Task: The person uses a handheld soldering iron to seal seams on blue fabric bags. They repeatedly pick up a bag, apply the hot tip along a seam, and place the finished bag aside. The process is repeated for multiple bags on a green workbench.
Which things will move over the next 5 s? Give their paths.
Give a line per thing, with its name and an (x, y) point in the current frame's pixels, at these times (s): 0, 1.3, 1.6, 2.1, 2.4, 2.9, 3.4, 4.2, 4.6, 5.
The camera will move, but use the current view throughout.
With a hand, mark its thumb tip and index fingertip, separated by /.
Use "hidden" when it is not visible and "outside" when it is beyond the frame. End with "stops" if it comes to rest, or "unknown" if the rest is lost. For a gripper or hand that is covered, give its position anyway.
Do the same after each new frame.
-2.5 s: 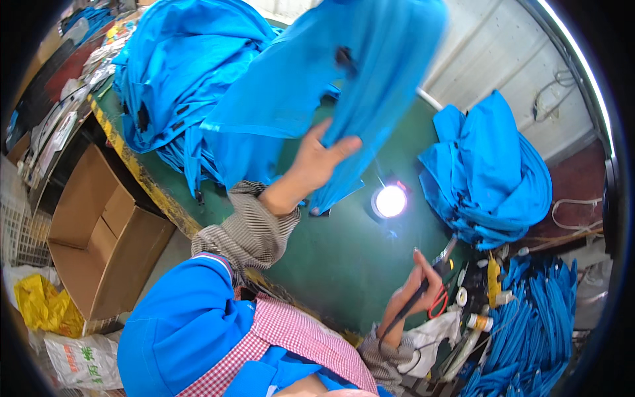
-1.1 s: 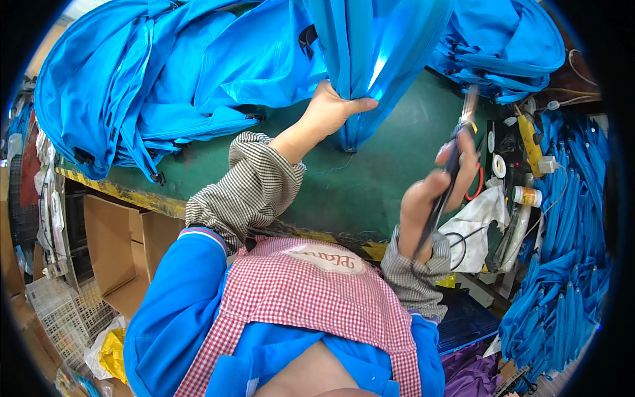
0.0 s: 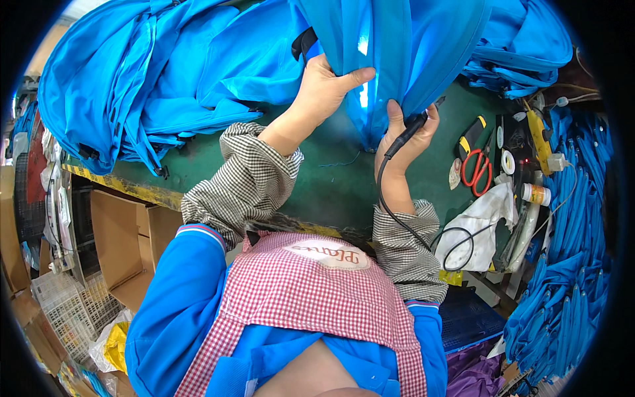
black corded soldering iron: (417, 124) (387, 153) (463, 93) hidden (565, 84) outside (443, 14) (376, 153) (444, 65) (494, 114)
blue fabric canopy bag: (382, 50) (392, 52) (390, 42) (439, 24) outside (415, 25) (400, 35) (417, 33) (400, 15) (399, 14)
left hand: (375, 75)/(372, 57) (379, 94)/(379, 71) (387, 123)/(388, 88) unknown
right hand: (388, 100)/(420, 98) (385, 164)/(382, 157) (415, 104)/(421, 92) unknown

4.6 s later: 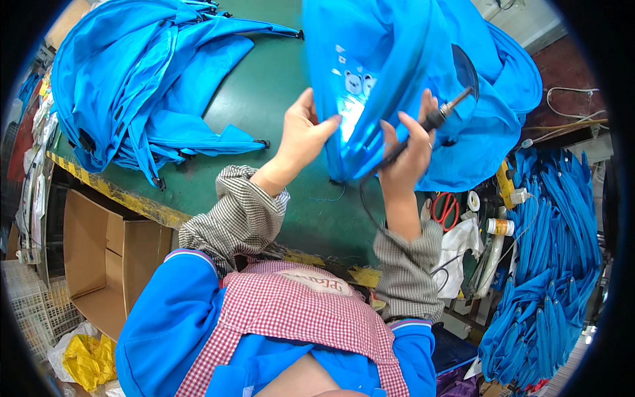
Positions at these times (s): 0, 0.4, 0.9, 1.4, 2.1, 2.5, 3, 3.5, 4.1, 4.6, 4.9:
black corded soldering iron: (430, 121) (463, 157) (374, 183) (409, 211) (475, 259) (460, 233) (433, 181) (439, 181) (437, 106) (426, 122) (431, 128)
blue fabric canopy bag: (402, 79) (398, 76) (433, 93) (441, 100) (488, 60) (466, 47) stops
blue fabric canopy bag: (134, 74) (134, 74) (134, 74) (134, 74) (134, 74) (134, 74) (102, 63) outside (355, 64) (355, 86) (359, 87)
left hand: (341, 119)/(329, 102) (339, 130)/(333, 119) (375, 119)/(372, 102) (386, 125)/(380, 99) (500, 101)/(494, 97) (364, 94)/(378, 78) (91, 94)/(94, 99) (238, 32)/(228, 17) (353, 137)/(344, 122) (361, 146)/(353, 128) (366, 148)/(357, 128)
right hand: (384, 125)/(401, 118) (421, 152)/(445, 141) (371, 195)/(367, 190) (409, 229)/(404, 215) (472, 277)/(471, 266) (464, 250)/(459, 240) (441, 203)/(432, 192) (433, 208)/(441, 181) (392, 91)/(415, 102) (379, 114)/(411, 122) (396, 126)/(418, 126)

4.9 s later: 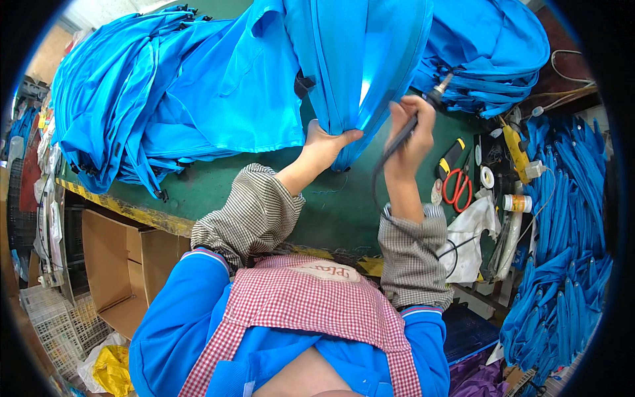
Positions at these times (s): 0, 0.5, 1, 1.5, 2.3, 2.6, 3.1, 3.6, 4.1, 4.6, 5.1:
black corded soldering iron: (427, 104) (374, 184) (406, 148) (393, 156) (383, 193) (367, 184) (417, 99) hidden (428, 43) (391, 32) (364, 182)
blue fabric canopy bag: (342, 69) (331, 78) (345, 79) (350, 77) (361, 69) (358, 67) (369, 68) (364, 38) (382, 62) (388, 72) (393, 74)
left hand: (362, 133)/(350, 112) (362, 133)/(348, 110) (357, 123)/(344, 92) (327, 121)/(331, 115) (363, 126)/(357, 103) (364, 126)/(360, 103) (358, 191)/(364, 160) unknown
right hand: (387, 106)/(412, 103) (371, 196)/(371, 192) (371, 146)/(400, 131) (360, 143)/(391, 135) (383, 207)/(380, 194) (365, 195)/(361, 191) (385, 114)/(390, 110) unknown

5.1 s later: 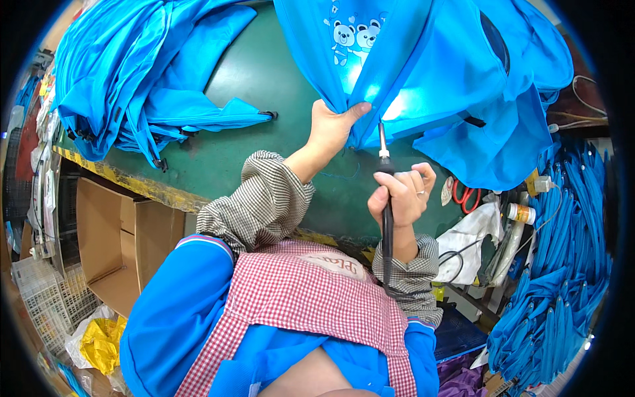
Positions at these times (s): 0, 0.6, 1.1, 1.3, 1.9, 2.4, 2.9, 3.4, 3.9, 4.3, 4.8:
black corded soldering iron: (385, 169) (431, 159) (479, 158) (403, 164) (403, 175) (504, 265) (501, 228) (469, 165) (444, 153) (445, 166) (453, 101)
blue fabric canopy bag: (417, 65) (415, 58) (429, 55) (447, 64) (451, 63) (518, 46) (492, 20) stops
blue fabric canopy bag: (129, 65) (129, 65) (129, 65) (129, 65) (129, 65) (129, 65) (129, 65) (129, 65) (84, 68) (72, 76) (317, 1)
left hand: (371, 106)/(363, 91) (352, 90)/(340, 71) (359, 90)/(354, 76) (378, 86)/(372, 74) (391, 82)/(385, 67) (504, 47)/(496, 31) (473, 112)/(498, 91) (69, 134)/(70, 132) (84, 81)/(89, 85) (106, 43)/(114, 41) (362, 69)/(338, 41)
right hand: (383, 179)/(381, 174) (395, 155)/(408, 146) (435, 148)/(462, 137) (401, 180)/(401, 167) (402, 190)/(401, 179) (494, 290)/(499, 270) (500, 251)/(499, 231) (476, 191)/(470, 174) (459, 174)/(453, 156) (460, 186)/(452, 167) (412, 97)/(433, 97)

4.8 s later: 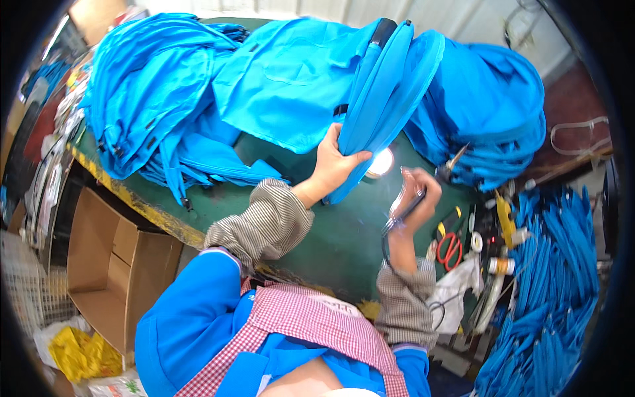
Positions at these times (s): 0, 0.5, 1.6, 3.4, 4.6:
black corded soldering iron: (437, 179) (448, 157) (388, 228) (411, 234) (550, 234)
blue fabric canopy bag: (342, 89) (377, 125) (369, 140) (392, 144) (408, 133)
left hand: (370, 153)/(354, 127) (373, 175)/(370, 163) (383, 188)/(378, 174) (392, 189)/(391, 163) outside
right hand: (406, 177)/(421, 176) (408, 151)/(430, 157) (386, 235)/(384, 233) (404, 245)/(410, 234) (526, 210)/(536, 221)

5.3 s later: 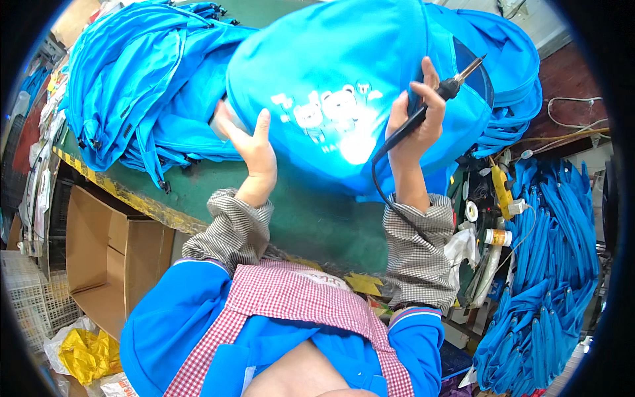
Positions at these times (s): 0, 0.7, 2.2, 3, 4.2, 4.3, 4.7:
black corded soldering iron: (446, 90) (426, 81) (402, 189) (436, 180) (429, 185) (424, 181) (414, 182)
blue fabric canopy bag: (357, 104) (397, 115) (415, 116) (420, 114) (464, 57) stops
blue fabric canopy bag: (139, 79) (139, 79) (139, 79) (139, 79) (139, 79) (139, 79) (77, 86)
left hand: (279, 110)/(244, 98) (366, 158)/(362, 141) (359, 138)/(358, 124) (367, 154)/(365, 145) (93, 138)/(90, 130) (80, 136)/(75, 138) (107, 76)/(113, 75)
right hand: (405, 93)/(413, 83) (386, 92)/(398, 82) (390, 203)/(394, 193) (413, 163)/(433, 163) (412, 189)/(413, 187) (404, 184)/(405, 183) (394, 186)/(397, 186)

